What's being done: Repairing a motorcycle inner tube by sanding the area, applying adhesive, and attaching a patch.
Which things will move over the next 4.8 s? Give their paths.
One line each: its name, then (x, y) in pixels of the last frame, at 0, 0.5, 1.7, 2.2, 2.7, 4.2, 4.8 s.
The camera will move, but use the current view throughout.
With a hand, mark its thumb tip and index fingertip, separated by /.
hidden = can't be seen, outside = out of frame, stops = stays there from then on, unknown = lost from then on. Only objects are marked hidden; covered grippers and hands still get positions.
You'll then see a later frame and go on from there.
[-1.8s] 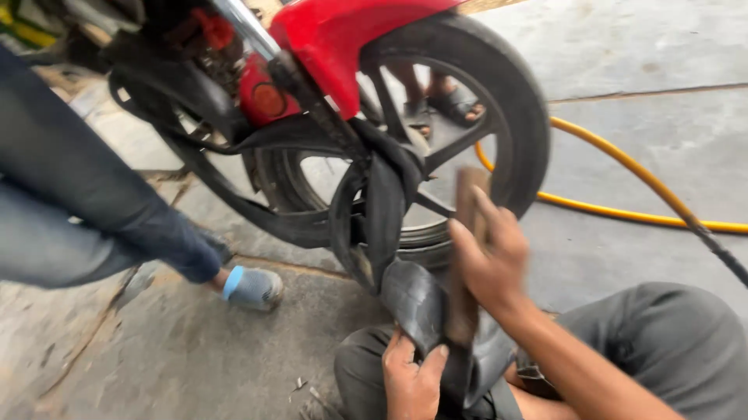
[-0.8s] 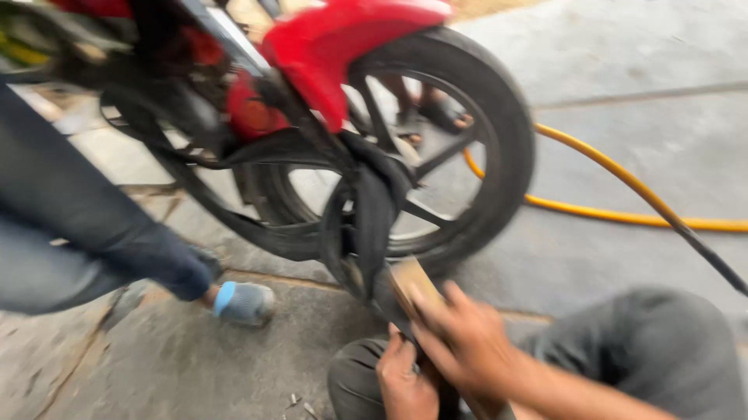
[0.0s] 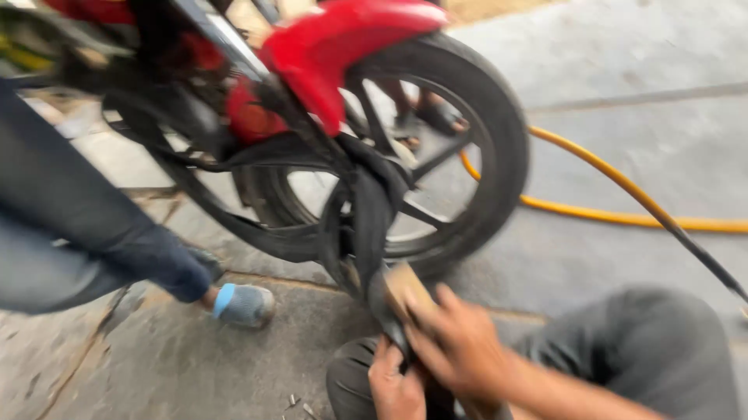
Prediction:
black rubber inner tube: (369, 254) (371, 256) (355, 252) (368, 251) (370, 247) (366, 227) (365, 254)
flat wooden sanding stick: (442, 341) (431, 272) (404, 267) (433, 247) (457, 321) (394, 311) (383, 252)
left hand: (427, 354)/(421, 324) (428, 356)/(427, 328) (421, 359)/(425, 332) (417, 362)/(422, 329) (412, 358)/(410, 327) (416, 360)/(411, 337) (411, 365)/(401, 333)
right hand: (418, 336)/(413, 296) (419, 235)/(429, 210) (384, 240)/(390, 217) (426, 219)/(440, 196) (440, 296)/(435, 267) (368, 296)/(367, 268) (368, 221)/(375, 204)

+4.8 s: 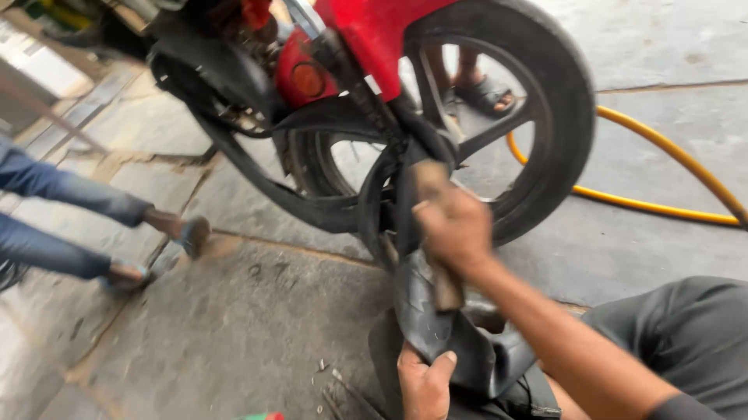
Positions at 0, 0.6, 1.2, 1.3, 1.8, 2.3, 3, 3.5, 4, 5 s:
black rubber inner tube: (408, 239) (396, 244) (394, 243) (394, 243) (381, 256) (380, 253) (373, 264) (384, 256) (384, 256) (392, 248)
flat wooden sanding stick: (439, 237) (574, 288) (548, 328) (509, 334) stops
red and yellow glue tube: hidden outside outside outside outside outside outside outside outside (607, 330)
small black glue cap: hidden hidden hidden hidden hidden outside outside hidden hidden (588, 282)
left hand: (449, 356)/(440, 324) (433, 366)/(407, 334) (392, 373)/(381, 361) (343, 344)/(340, 326) (386, 295)/(364, 314) (381, 300)/(368, 320) (371, 328)/(365, 335) (200, 419)/outside outside (519, 363)/(493, 327)
right hand: (422, 205)/(430, 188) (566, 256)/(569, 225) (553, 312)/(530, 289) (518, 299)/(510, 279) (502, 337)/(523, 344) (504, 344)/(513, 330) (494, 334)/(504, 327) unknown

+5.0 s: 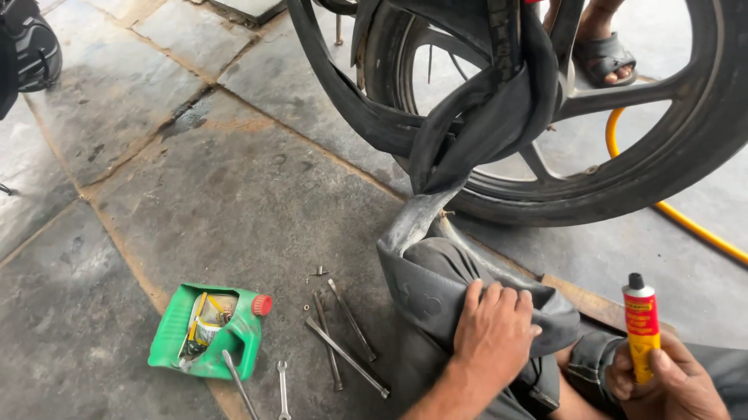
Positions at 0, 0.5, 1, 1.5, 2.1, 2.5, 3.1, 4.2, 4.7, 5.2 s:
black rubber inner tube: (438, 181) (433, 178) (430, 173) (430, 173) (430, 173) (430, 173) (429, 174) (428, 167) stops
red and yellow glue tube: (642, 333) (581, 300) (547, 302) (554, 343) (522, 360) (514, 357) (543, 294) (452, 276) (432, 276) (445, 283)
small black glue cap: (636, 281) (574, 259) (533, 269) (543, 323) (499, 341) hidden hidden hidden hidden hidden
left hand: (546, 332)/(530, 291) (529, 298)/(531, 298) (521, 271)/(526, 261) (543, 307)/(531, 306) (502, 342)/(497, 331) (485, 329)/(461, 341) (525, 333)/(505, 320) (513, 309)/(494, 300) (505, 304)/(491, 293) (514, 310)/(495, 301)
right hand: (648, 348)/(625, 329) (602, 313)/(571, 301) (568, 311)/(544, 301) (573, 342)/(542, 333) (545, 364)/(514, 353) (539, 350)/(519, 333) (575, 288)/(548, 271) (491, 264)/(494, 246) (470, 262)/(473, 242) (479, 269)/(485, 249)

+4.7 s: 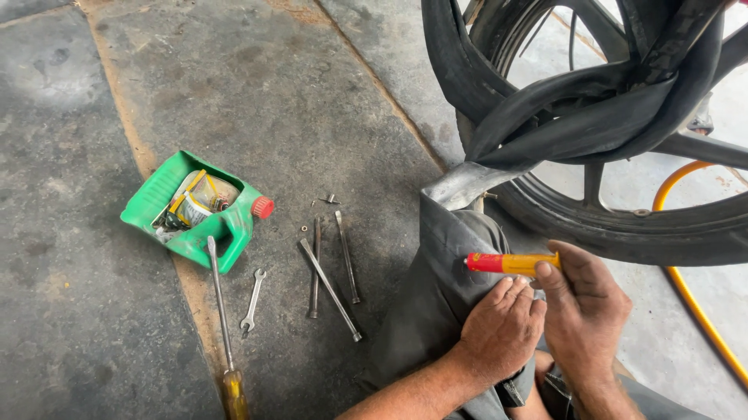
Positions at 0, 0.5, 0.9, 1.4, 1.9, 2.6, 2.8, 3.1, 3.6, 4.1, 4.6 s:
red and yellow glue tube: (512, 264) (522, 277) (520, 273) (529, 282) (568, 312) (540, 315) (532, 312) (535, 313) (533, 312) (532, 309) (558, 310)
left hand: (544, 317)/(534, 303) (551, 326)/(536, 312) (550, 327)/(534, 312) (550, 331)/(534, 315) (551, 326)/(540, 308) (570, 319)/(572, 299) (558, 311)/(575, 300) (559, 314)/(580, 299) (577, 316)/(579, 306) (576, 320)/(577, 297) (584, 327)/(575, 298)
right hand: (545, 266)/(554, 247) (552, 276)/(563, 259) (550, 275)/(563, 257) (560, 283)/(571, 263) (594, 321)/(573, 305) (584, 325)/(567, 307) (580, 324)/(563, 306) (581, 322)/(563, 305) (581, 323)/(563, 306) (579, 319)/(561, 303) (571, 314)/(555, 304)

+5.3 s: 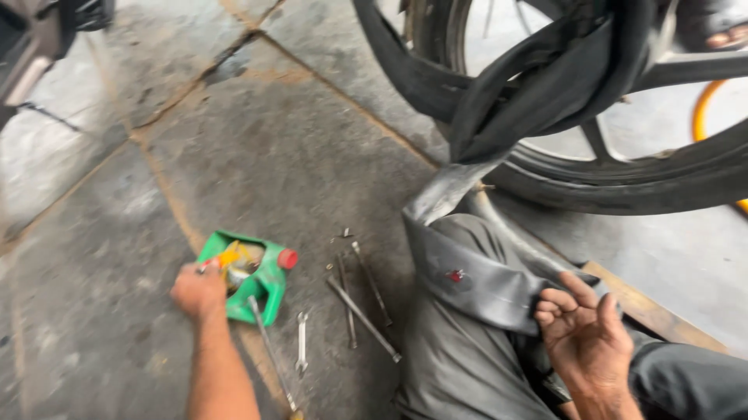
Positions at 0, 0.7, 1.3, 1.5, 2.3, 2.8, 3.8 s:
red and yellow glue tube: (224, 259) (227, 285) stops
small black glue cap: (201, 271) (211, 308) stops
left hand: (218, 259)/(204, 266) (440, 237)/(431, 228) (459, 222)/(447, 215) (457, 223)/(446, 217) (451, 221)/(442, 215) (450, 223)/(441, 216) (451, 227)/(440, 220)
right hand: (620, 294)/(565, 277) (639, 311)/(571, 289) outside unknown

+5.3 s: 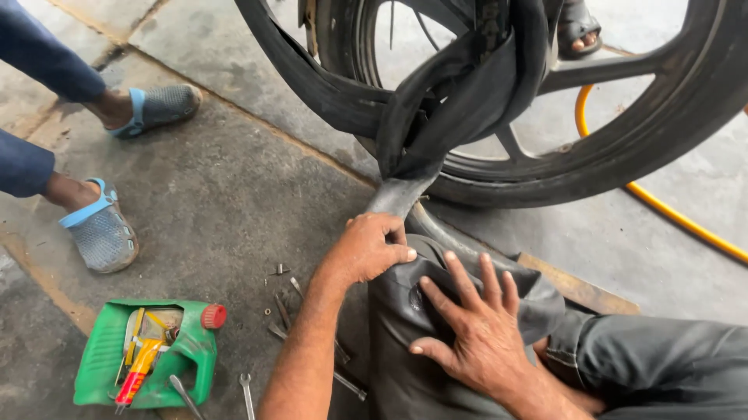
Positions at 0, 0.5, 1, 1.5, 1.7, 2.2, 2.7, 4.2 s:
right hand: (410, 352)/(423, 290) (415, 356)/(423, 291) (420, 364)/(428, 299) (418, 367)/(429, 292) (420, 369)/(428, 297) (427, 370)/(432, 298) (424, 364)/(431, 288) (438, 377)/(441, 303)

